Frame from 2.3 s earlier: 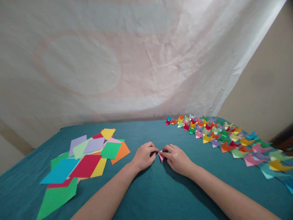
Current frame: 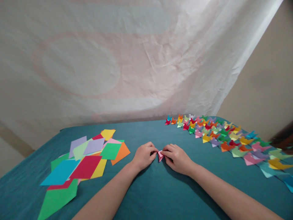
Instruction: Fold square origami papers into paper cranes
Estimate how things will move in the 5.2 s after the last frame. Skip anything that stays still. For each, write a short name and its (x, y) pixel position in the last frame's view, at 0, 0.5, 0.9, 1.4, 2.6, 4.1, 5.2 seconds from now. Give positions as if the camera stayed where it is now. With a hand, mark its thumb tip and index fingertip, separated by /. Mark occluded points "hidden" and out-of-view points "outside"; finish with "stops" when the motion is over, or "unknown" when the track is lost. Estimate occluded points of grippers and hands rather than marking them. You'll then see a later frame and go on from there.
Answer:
right hand: (165, 157)/(160, 155) (164, 158)/(160, 156) (165, 158)/(160, 157) (166, 158)/(159, 156) (168, 163)/(160, 158) (179, 172)/(159, 168) (174, 164)/(160, 164)

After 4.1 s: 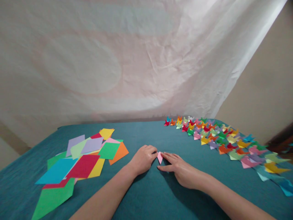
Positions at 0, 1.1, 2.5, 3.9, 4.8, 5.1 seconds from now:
right hand: (177, 173)/(158, 169) (172, 165)/(159, 165) (170, 160)/(159, 155) (168, 164)/(161, 166) (165, 159)/(161, 156) (165, 156)/(162, 157)

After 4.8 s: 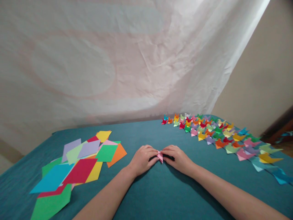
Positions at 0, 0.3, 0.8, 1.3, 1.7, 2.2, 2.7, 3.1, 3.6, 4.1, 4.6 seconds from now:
right hand: (164, 158)/(159, 155) (163, 154)/(160, 156) (160, 151)/(161, 153) (162, 152)/(160, 152) (165, 160)/(157, 156) stops

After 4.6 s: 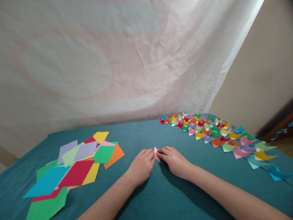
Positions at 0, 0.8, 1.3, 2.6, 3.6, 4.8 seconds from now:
left hand: (154, 164)/(157, 158) (153, 167)/(159, 164) (151, 168)/(159, 166) (145, 161)/(157, 157) (149, 160)/(159, 153) (150, 153)/(153, 152)
right hand: (163, 160)/(156, 156) (161, 162)/(154, 157) (161, 164)/(153, 157) (170, 166)/(156, 160) (169, 165)/(156, 159) (166, 166)/(155, 157)

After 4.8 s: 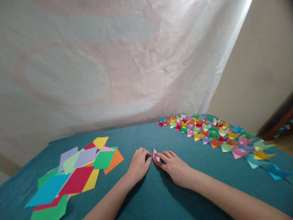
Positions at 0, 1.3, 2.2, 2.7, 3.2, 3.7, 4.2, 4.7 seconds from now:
right hand: (165, 169)/(153, 161) (170, 169)/(157, 163) (168, 164)/(157, 161) (167, 163)/(156, 159) (164, 164)/(156, 161) stops

